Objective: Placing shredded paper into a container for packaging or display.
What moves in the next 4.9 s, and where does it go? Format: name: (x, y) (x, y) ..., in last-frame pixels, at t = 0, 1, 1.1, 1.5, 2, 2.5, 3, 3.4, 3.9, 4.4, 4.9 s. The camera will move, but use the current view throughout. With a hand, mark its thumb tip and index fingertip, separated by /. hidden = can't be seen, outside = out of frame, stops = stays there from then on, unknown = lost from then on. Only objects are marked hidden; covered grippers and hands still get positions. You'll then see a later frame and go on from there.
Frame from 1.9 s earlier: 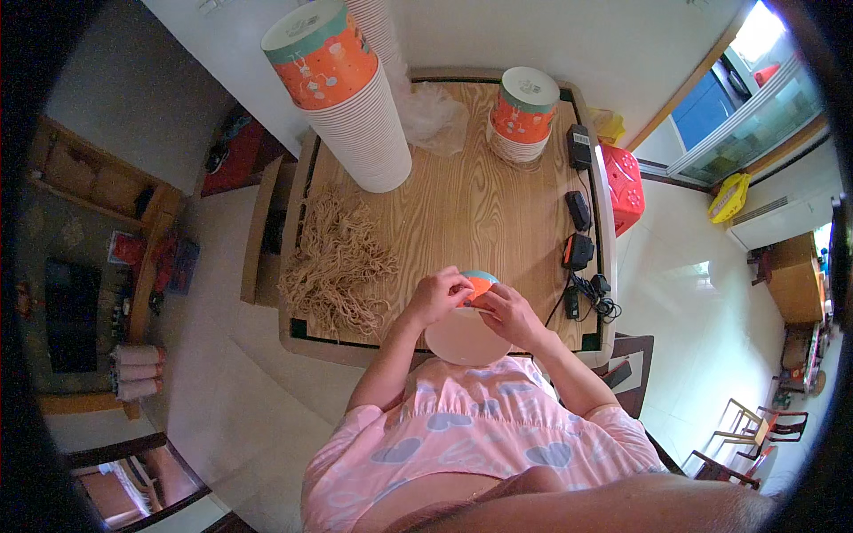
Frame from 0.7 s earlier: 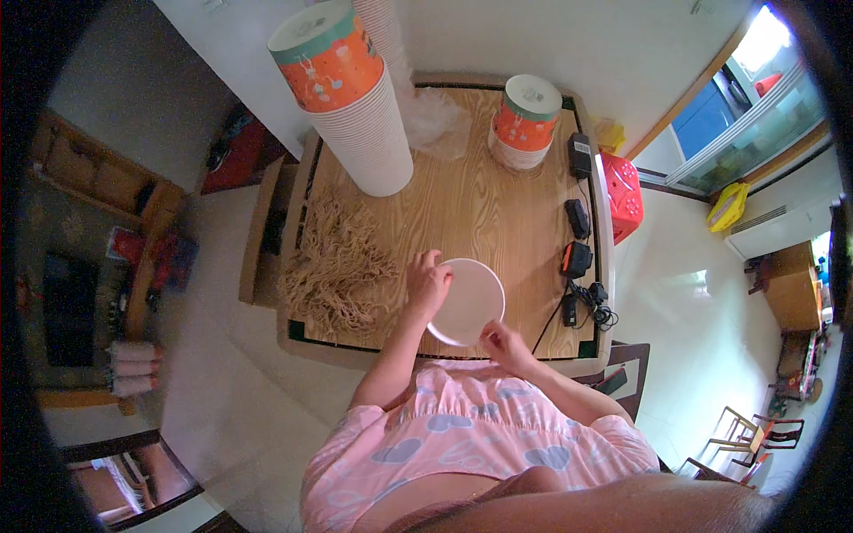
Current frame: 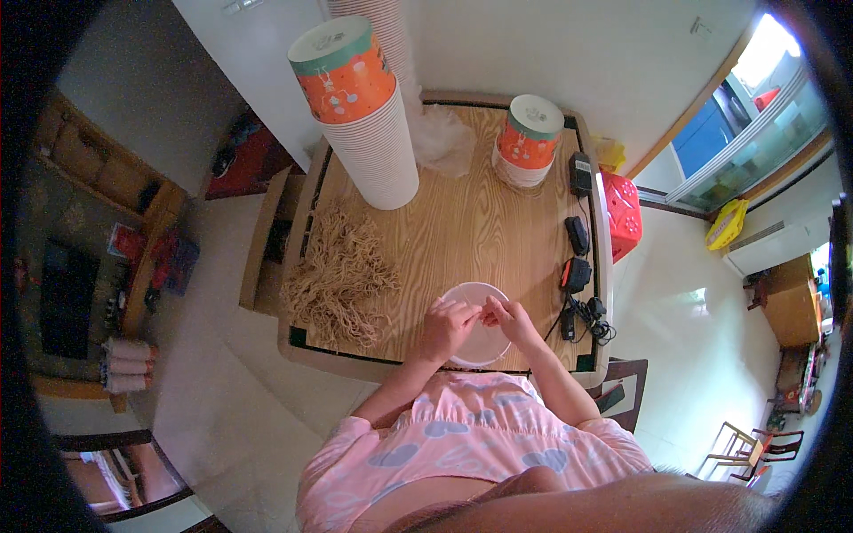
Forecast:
strand of brown twine: (480, 314) (487, 307) (487, 307) (502, 309) (498, 294) (475, 304) (484, 317) (486, 318) (482, 316) (467, 316) (464, 318)
left hand: (476, 316)/(475, 311) (470, 343)/(469, 339) (466, 338)/(465, 335) (467, 341)/(464, 338) (465, 348)/(462, 345) (485, 320)/(481, 287) (482, 319)/(483, 317) (480, 320)/(480, 319) (480, 317)/(479, 319) (464, 311)/(461, 311) (457, 307)/(456, 310)
right hand: (487, 303)/(480, 311) (507, 278)/(495, 283) (508, 276)/(496, 281) (532, 274)/(522, 274) (518, 260)/(513, 259) (481, 300)/(478, 296) (491, 308)/(493, 318) (491, 321)/(493, 309) (493, 316)/(491, 312) (481, 296)/(468, 281) (493, 309)/(484, 292)

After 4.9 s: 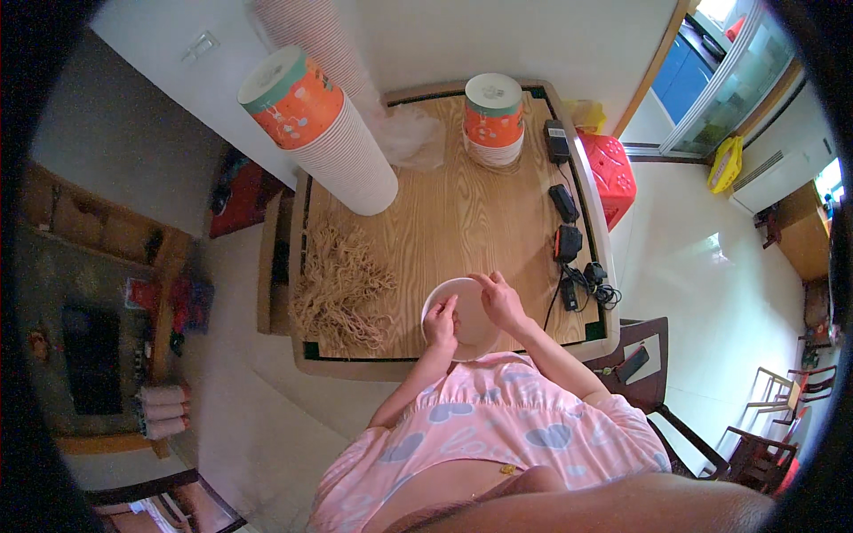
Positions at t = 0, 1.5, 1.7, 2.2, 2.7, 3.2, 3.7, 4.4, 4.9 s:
orange paper bucket with white interior: (462, 318) (438, 315) (436, 316) (436, 316) (436, 316) (439, 316) (484, 324) stops
strand of brown twine: (461, 306) (429, 340) (427, 342) (426, 343) (426, 342) (465, 278) (473, 290) stops
left hand: (453, 296)/(452, 299) (458, 292)/(458, 292) (460, 292)/(460, 294) (460, 295)/(460, 294) (461, 296)/(461, 295) (465, 275)/(459, 265) (465, 278)/(461, 282) (462, 265)/(470, 269) (471, 267)/(472, 273)
right hand: (487, 292)/(475, 278) (473, 284)/(464, 286) (476, 289)/(468, 288) (477, 293)/(471, 291) (473, 290)/(468, 290) (471, 272)/(473, 271) (480, 289)/(479, 279) (471, 273)/(474, 269) (466, 273)/(466, 261)

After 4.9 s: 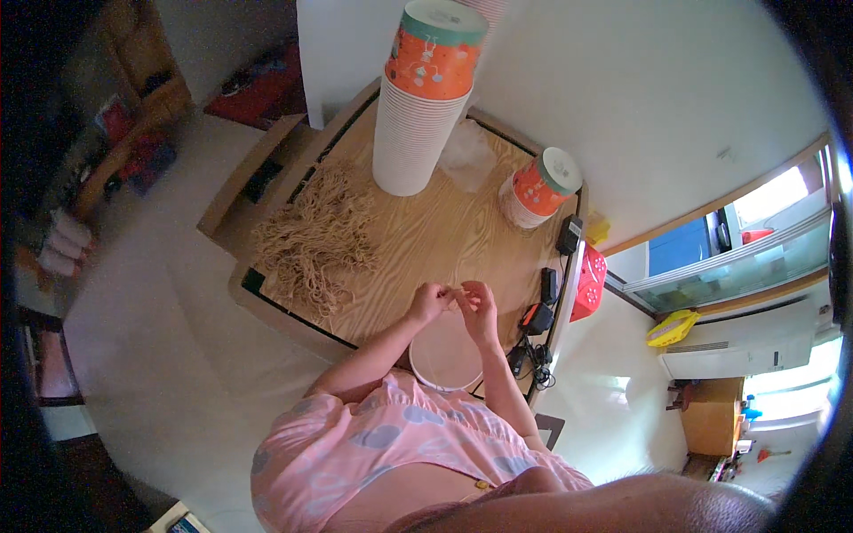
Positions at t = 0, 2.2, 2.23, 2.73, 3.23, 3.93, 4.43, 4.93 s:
right hand: (457, 297)/(462, 287) (454, 305)/(457, 304) (454, 306)/(457, 305) (463, 299)/(464, 294) stops

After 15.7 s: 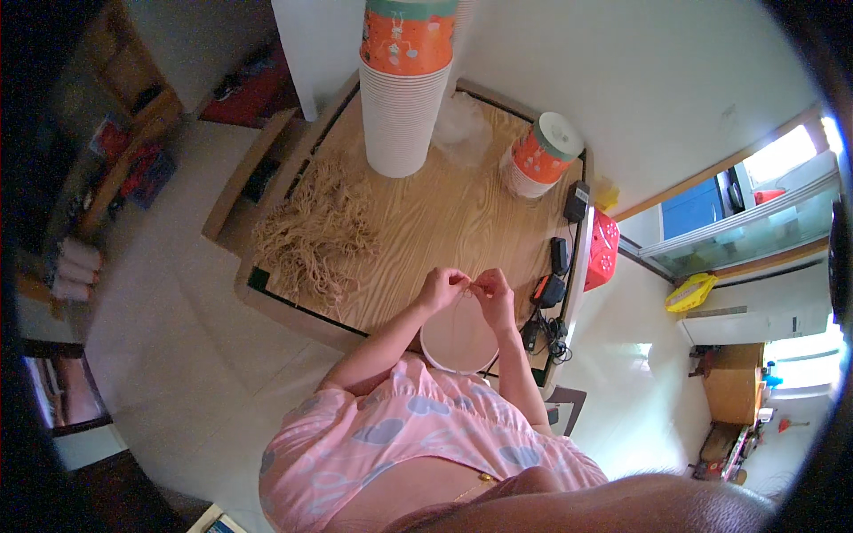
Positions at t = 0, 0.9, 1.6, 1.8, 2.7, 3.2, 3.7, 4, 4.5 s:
strand of brown twine: (457, 308) (457, 312) (458, 320) (459, 320) (458, 320) (456, 303) (456, 290) stops
left hand: (466, 281)/(465, 282) (460, 285)/(461, 284) (460, 283)/(463, 283) (461, 283)/(464, 283) (459, 289)/(462, 278) (455, 272)/(457, 265) (455, 269)/(456, 269) stops
right hand: (475, 285)/(482, 281) (476, 287)/(481, 283) (475, 288)/(477, 285) (475, 289)/(476, 287) (474, 284)/(474, 285) (467, 272)/(466, 272) (461, 272)/(465, 270) (459, 280)/(464, 277) (460, 282)/(463, 280)

